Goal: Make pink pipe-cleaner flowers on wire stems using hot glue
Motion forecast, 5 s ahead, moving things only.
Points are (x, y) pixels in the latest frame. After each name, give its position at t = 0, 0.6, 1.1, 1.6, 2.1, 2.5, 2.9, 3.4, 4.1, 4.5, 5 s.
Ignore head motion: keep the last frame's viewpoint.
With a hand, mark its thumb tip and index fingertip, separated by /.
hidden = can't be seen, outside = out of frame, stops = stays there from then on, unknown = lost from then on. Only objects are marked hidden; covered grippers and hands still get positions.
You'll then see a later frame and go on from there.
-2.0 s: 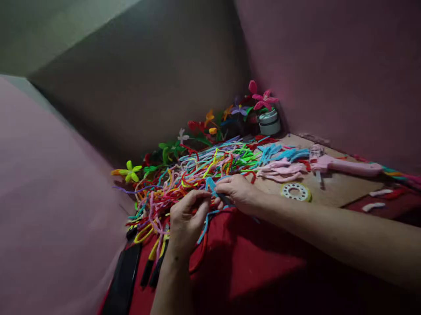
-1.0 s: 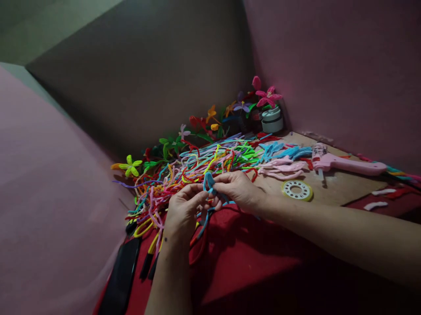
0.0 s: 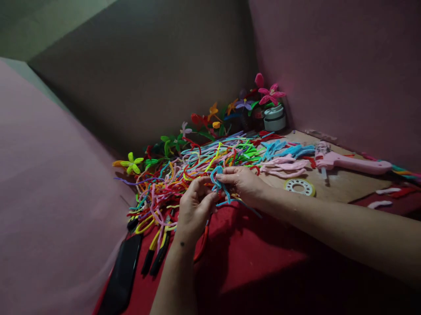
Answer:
blue pipe-cleaner petal: (217, 179) (219, 181) (218, 180) (214, 180) (206, 180) (207, 182) (209, 181) (210, 180) (221, 184) (221, 187) (218, 187)
left hand: (218, 193)/(213, 181) (220, 199)/(219, 195) (222, 188)/(218, 188) (213, 187)/(213, 190) (210, 189)/(209, 193) (213, 190)/(209, 192) (214, 191)/(210, 185) (213, 188)/(216, 185) (213, 188)/(214, 186) (219, 189)/(221, 191) (219, 190)/(221, 195)
right hand: (215, 177)/(219, 180) (214, 179)/(222, 182) (215, 177)/(223, 184) (215, 181)/(223, 187) (214, 178)/(217, 180) (214, 184)/(218, 187) (216, 185)/(218, 189) (212, 176)/(213, 179) (215, 171)/(221, 177) (214, 175)/(221, 180) (215, 175)/(219, 183)

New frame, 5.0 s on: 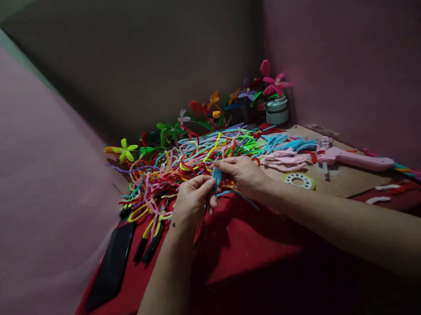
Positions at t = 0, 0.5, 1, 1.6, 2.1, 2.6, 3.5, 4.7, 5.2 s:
blue pipe-cleaner petal: (216, 177) (214, 175) (216, 178) (214, 175) (217, 170) (214, 171) (208, 181) (217, 163) (220, 163)
left hand: (218, 179)/(219, 186) (218, 182)/(219, 192) (216, 184)/(218, 193) (219, 183)/(219, 187) (216, 183)/(215, 182) (210, 177)/(209, 175) (215, 182)/(215, 182) (220, 180)/(221, 180) (232, 185)/(230, 188)
right hand: (214, 163)/(218, 173) (212, 166)/(210, 172) (213, 165)/(212, 168) (212, 172)/(219, 178) (211, 175)/(218, 180) (212, 179)/(221, 184) (210, 188)/(222, 193) (213, 170)/(215, 172) (213, 169)/(220, 174)

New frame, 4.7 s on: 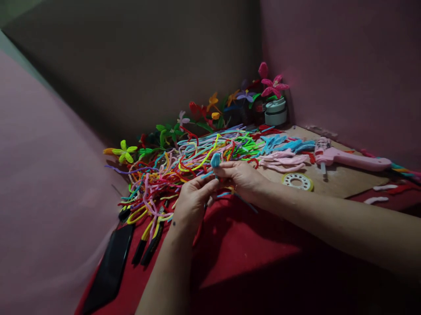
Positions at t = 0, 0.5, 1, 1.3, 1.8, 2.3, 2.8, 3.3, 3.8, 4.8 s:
blue pipe-cleaner petal: (216, 164) (218, 164) (212, 171) (210, 176) (209, 178) (205, 184) (206, 183) (207, 179) (208, 174) (206, 186)
red and yellow scissors: (193, 235) (193, 235) (193, 235) (193, 235) (193, 235) (193, 235) (193, 235) (179, 241) (180, 240) (199, 229)
left hand: (218, 180)/(219, 181) (230, 185)/(229, 189) (208, 177)/(208, 182) (210, 179)/(209, 179) (209, 182)/(206, 183) (204, 175)/(204, 179) (183, 231)/(187, 227) (171, 250)/(180, 235) (181, 242)/(186, 218) (191, 231)/(196, 211)
right hand: (212, 171)/(214, 173) (211, 170)/(218, 174) (213, 180)/(224, 184) (215, 187)/(223, 190) (210, 188)/(219, 193) (212, 193)/(222, 199) (208, 193)/(211, 197) (207, 186)/(209, 187) (207, 183)/(210, 180) (212, 197)/(212, 196)

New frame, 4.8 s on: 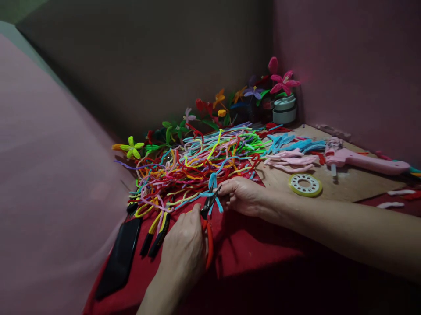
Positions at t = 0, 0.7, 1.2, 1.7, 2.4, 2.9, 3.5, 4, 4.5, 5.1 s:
blue pipe-cleaner petal: (212, 185) (214, 187) (213, 186) (210, 184) (222, 157) hidden hidden hidden hidden hidden
red and yellow scissors: (206, 226) (208, 223) (187, 226) hidden hidden hidden hidden hidden (185, 224) (185, 224)
bunch of blue pipe-cleaner petals: (295, 144) (295, 144) (295, 144) (295, 144) (295, 144) (295, 144) (294, 138) (282, 143) stops
left hand: (196, 227)/(201, 208) (196, 229)/(200, 223) (187, 226)/(185, 227) (212, 183)/(214, 186) (230, 170)/(227, 184) (279, 136)/(277, 138) (290, 142)/(290, 142) (274, 143)/(271, 148) (231, 217)/(228, 207) (196, 196)/(198, 180)
right hand: (218, 196)/(218, 194) (219, 198)/(221, 198) (216, 192)/(220, 195) (214, 195)/(219, 200) (229, 160)/(226, 158) (331, 190)/(319, 191) (345, 197)/(333, 193) (346, 201)/(333, 195) (310, 205)/(298, 208) (223, 182)/(218, 179)

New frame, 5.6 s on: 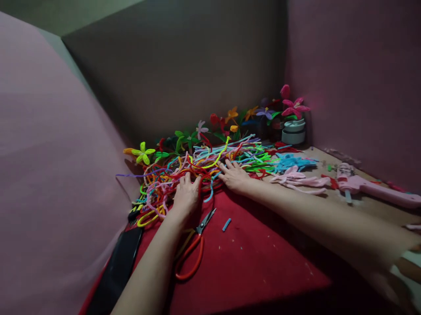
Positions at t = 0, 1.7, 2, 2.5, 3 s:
red and yellow scissors: (194, 242) (201, 226) stops
pile of multicolored pipe cleaners: (205, 164) (206, 173) stops
left hand: (198, 190)/(202, 178) (198, 233)/(200, 231) (176, 231)/(180, 229) (148, 233)/(151, 232) (134, 223)/(128, 223)
right hand: (223, 179)/(220, 178) (226, 226)/(220, 230) (231, 223)/(230, 229) stops

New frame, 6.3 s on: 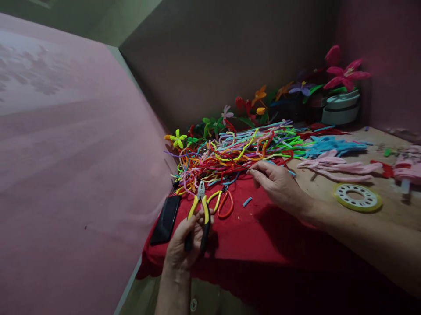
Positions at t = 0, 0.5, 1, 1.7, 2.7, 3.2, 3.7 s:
yellow and black pliers: (199, 213) (220, 190) (213, 185) (209, 187) (225, 192) (227, 191) (229, 191)
thin dark wire stem: hidden (191, 195) (217, 191) (176, 202) (236, 175) stops
left hand: (199, 216)/(203, 215) (232, 196)/(228, 198) (220, 187)/(218, 186) (223, 188)/(225, 182) (244, 205)/(241, 204) (246, 202)/(242, 203) (246, 202)/(239, 206)
right hand: (250, 171)/(250, 179) (241, 203)/(229, 190) (239, 201)/(228, 193) (232, 207)/(223, 192) (254, 182)/(240, 180) stops

